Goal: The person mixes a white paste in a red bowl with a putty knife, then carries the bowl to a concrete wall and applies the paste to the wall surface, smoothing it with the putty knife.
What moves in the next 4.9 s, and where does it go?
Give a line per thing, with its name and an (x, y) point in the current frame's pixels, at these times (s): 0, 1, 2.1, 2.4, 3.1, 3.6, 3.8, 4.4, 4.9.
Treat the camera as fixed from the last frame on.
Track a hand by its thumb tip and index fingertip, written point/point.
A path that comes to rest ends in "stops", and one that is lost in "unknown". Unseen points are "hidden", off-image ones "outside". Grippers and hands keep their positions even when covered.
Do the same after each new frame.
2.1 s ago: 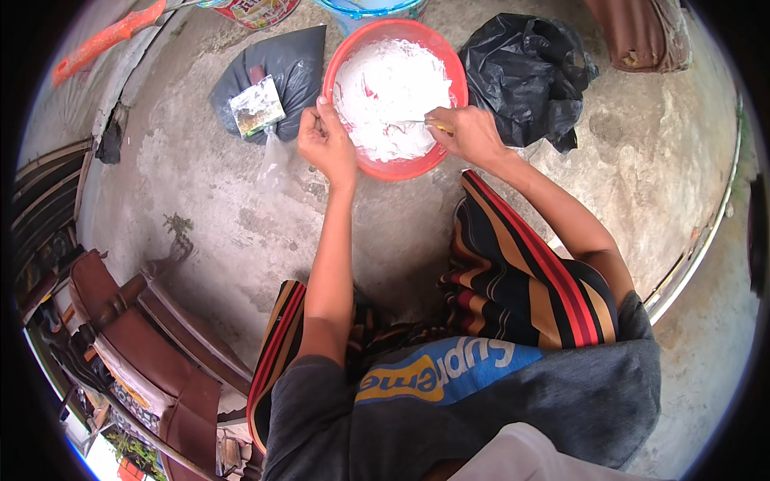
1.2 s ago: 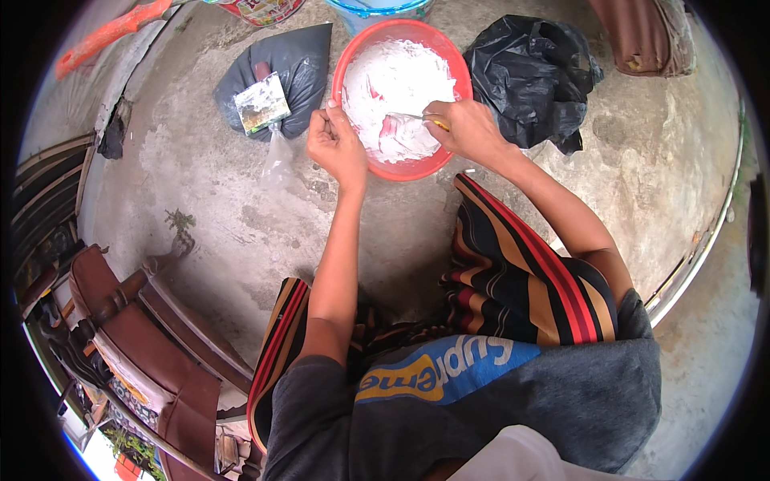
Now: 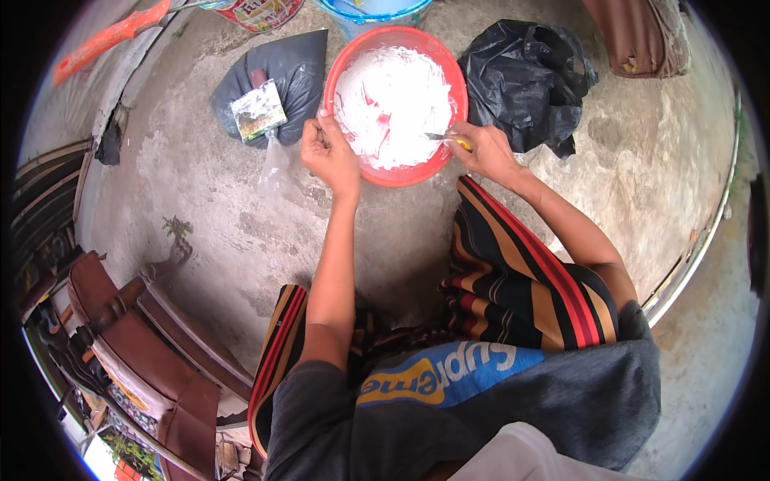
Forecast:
red plastic bowl of white paste: (395, 106) (393, 117) (396, 122) (396, 122) (401, 122) (398, 124) stops
narrow putty knife with yellow handle: (448, 138) (395, 80) (427, 50) (420, 52) (408, 84) (435, 89) (433, 73) (430, 80) (424, 90)
left hand: (323, 108)/(335, 134) (324, 105)/(335, 132) (335, 85)/(336, 111) (337, 84)/(337, 111) (350, 80)/(346, 107) (346, 88)/(345, 117) (340, 94)/(340, 122) (334, 102)/(340, 129) (328, 104)/(334, 131)
right hand: (449, 143)/(450, 135) (421, 87)/(402, 82) (433, 55)/(433, 42) (428, 58)/(426, 41) (417, 81)/(417, 69) (441, 89)/(443, 77) (445, 75)/(444, 58) (438, 85)/(436, 71) (432, 97)/(432, 83)

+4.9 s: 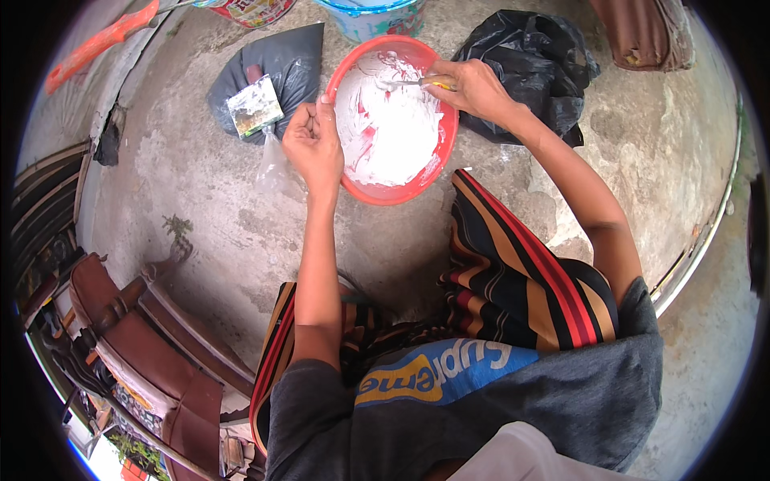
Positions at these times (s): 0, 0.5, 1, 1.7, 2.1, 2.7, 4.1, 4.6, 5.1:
narrow putty knife with yellow handle: (421, 82) (427, 94) (452, 115) (427, 164) (442, 101) (447, 151) (447, 161) (442, 146) (451, 111)
left hand: (323, 98)/(330, 125) (324, 100)/(332, 124) (326, 105)/(332, 132) (306, 107)/(316, 132) (320, 100)/(326, 126) (310, 108)/(327, 131) (318, 104)/(332, 129) stops
right hand: (429, 88)/(429, 74) (435, 95)/(436, 80) (454, 113)/(457, 108) (434, 173)/(434, 162) (450, 107)/(452, 96) (456, 153)/(453, 159) (456, 164)/(453, 166) (447, 155)/(443, 148) (460, 127)/(460, 113)

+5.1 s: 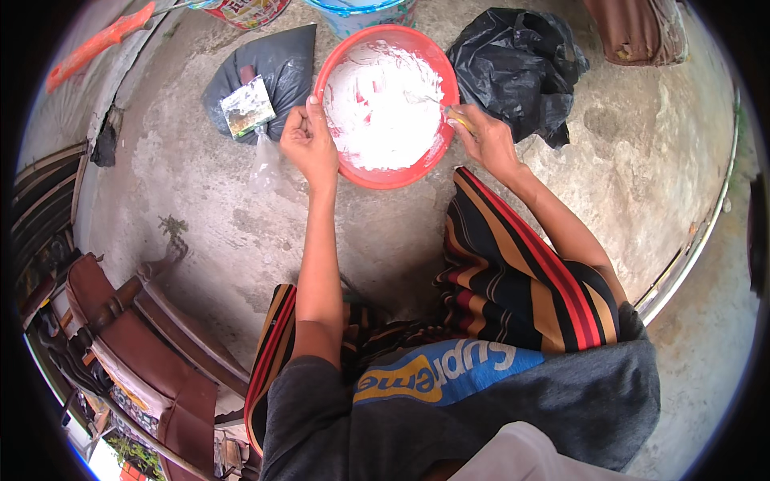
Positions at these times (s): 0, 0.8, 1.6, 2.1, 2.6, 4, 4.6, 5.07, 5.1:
red plastic bowl of white paste: (386, 107) (384, 108) (384, 108) (385, 108) (380, 108) (377, 112) (408, 111) (381, 155) (373, 166)
narrow putty knife with yellow handle: (445, 109) (444, 100) (439, 99) (431, 139) (417, 151) (452, 125) (472, 126) (503, 95) (504, 91)
wide paint-stained metal scraper: (247, 107) (247, 107) (247, 107) (247, 107) (247, 107) (247, 107) (240, 113) (195, 347) (197, 373)
left hand: (311, 99)/(322, 123) (310, 104)/(320, 129) (309, 108)/(322, 130) (310, 106)/(321, 130) (306, 109)/(318, 134) (284, 133)/(288, 153) (243, 121)/(244, 128) (221, 338)/(203, 324) (224, 358)/(203, 341)
right hand: (454, 125)/(454, 111) (451, 114)/(451, 102) (446, 112)/(447, 99) (437, 142)/(435, 132) (433, 164)/(428, 151) (465, 156)/(469, 141) (458, 150)/(459, 135) (509, 171)/(493, 117) (521, 183)/(497, 117)

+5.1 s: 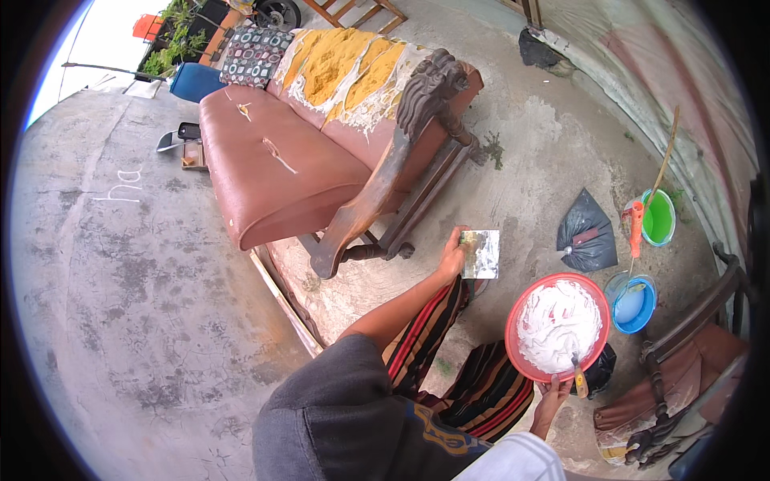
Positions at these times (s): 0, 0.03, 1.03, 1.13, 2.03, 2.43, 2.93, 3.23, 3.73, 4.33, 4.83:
red plastic bowl of white paste: (557, 327) (556, 330) (206, 260) (200, 249) (179, 216) (174, 147) (175, 117) (182, 92) (191, 62) (196, 52) (194, 53)
narrow putty knife with yellow handle: (577, 369) (579, 371) (216, 254) (206, 240) (189, 195) (181, 130) (183, 102) (189, 79) (197, 51) (200, 42) (198, 44)
wide paint-stained metal scraper: (480, 254) (471, 260) (181, 328) (180, 316) (166, 231) (160, 163) (163, 125) (171, 100) (183, 67) (190, 54) (189, 51)
left hand: (465, 246)/(469, 230) (457, 253)/(463, 235) (200, 290)/(212, 306) (197, 280)/(205, 295) (169, 234)/(178, 232) (167, 164)/(171, 163) (168, 129)/(172, 127) (176, 102)/(179, 102) (186, 71)/(189, 69) (193, 58)/(196, 57) (191, 57)/(193, 56)
right hand: (555, 375)/(570, 366) (555, 380)/(571, 369) (213, 286)/(229, 261) (203, 268)/(216, 246) (216, 157)/(219, 152) (218, 99)/(218, 100) (204, 80)/(207, 81) (251, 69)/(252, 73) (258, 39)/(257, 42) (249, 28)/(252, 28) (243, 24)/(246, 25)

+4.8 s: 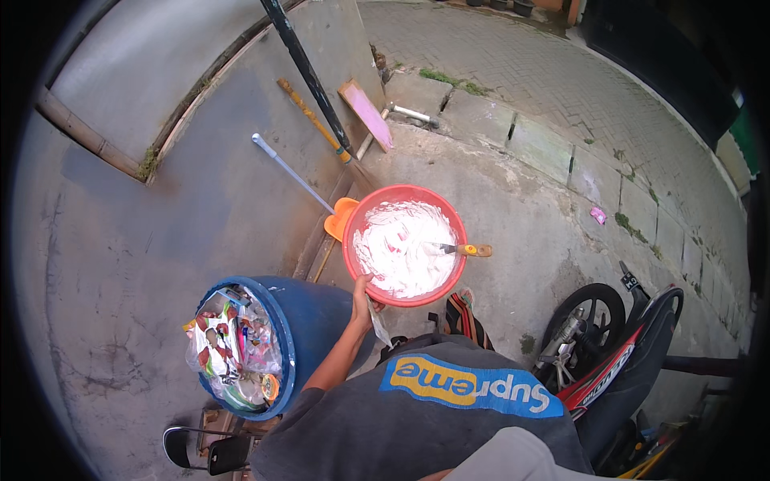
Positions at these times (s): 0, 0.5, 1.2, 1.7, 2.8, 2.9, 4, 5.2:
red plastic bowl of white paste: (404, 245) (398, 125) (391, 59) (380, 55) (388, 48) (387, 48) (358, 41) (363, 54)
narrow putty knife with yellow handle: (457, 249) (443, 122) (420, 53) (408, 53) (409, 50) (409, 48) (370, 10) outside
wide paint-stained metal scraper: (379, 325) (389, 184) (393, 85) (383, 78) (387, 64) (388, 65) (353, 58) (349, 72)
left hand: (370, 270)/(377, 288) (369, 141)/(379, 151) (375, 66)/(381, 74) (365, 57)/(364, 69) (375, 50)/(374, 60) (375, 50)/(373, 61) (335, 47)/(345, 53) (343, 60)/(350, 68)
right hand: (529, 360)/(522, 369) (469, 109)/(467, 117) (425, 53)/(425, 53) (413, 52)/(412, 51) (413, 48)/(410, 48) (413, 47)/(411, 47) (376, 6)/(370, 11) (339, 2)/outside

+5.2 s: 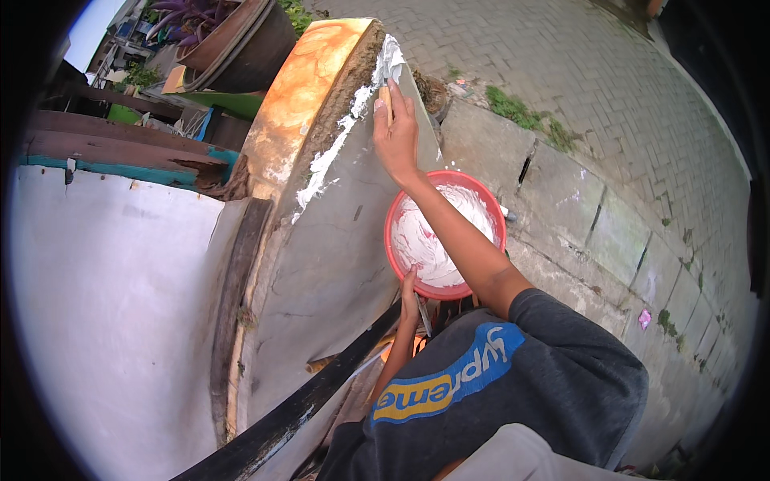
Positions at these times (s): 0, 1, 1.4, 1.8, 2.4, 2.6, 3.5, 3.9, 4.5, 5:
red plastic bowl of white paste: (445, 234) (454, 227) (454, 224) (446, 223) (451, 222) (448, 224) (448, 217) (449, 220) (450, 219) (454, 209)
narrow putty knife with yellow handle: (385, 84) (377, 98) (380, 118) (376, 106) (392, 109) (369, 122) (390, 83) (342, 123) (354, 118) (421, 181)
wide paint-stained metal scraper: (425, 316) (423, 307) (423, 303) (417, 302) (419, 301) (418, 302) (419, 297) (419, 299) (420, 300) (422, 292)
left hand: (409, 268)/(422, 274) (415, 255)/(423, 260) (414, 248)/(422, 252) (407, 252)/(416, 253) (413, 249)/(419, 249) (410, 253)/(416, 252) (411, 247)/(416, 246) (407, 249)/(416, 250) (410, 248)/(418, 247) (408, 237)/(416, 235)
right hand: (380, 103)/(391, 80) (370, 121)/(382, 95) (377, 146)/(385, 117) (366, 129)/(381, 105) (377, 137)/(388, 112) (368, 149)/(373, 124) (381, 109)/(388, 83) (326, 160)/(344, 125) (337, 153)/(355, 122) (440, 219)/(430, 191)

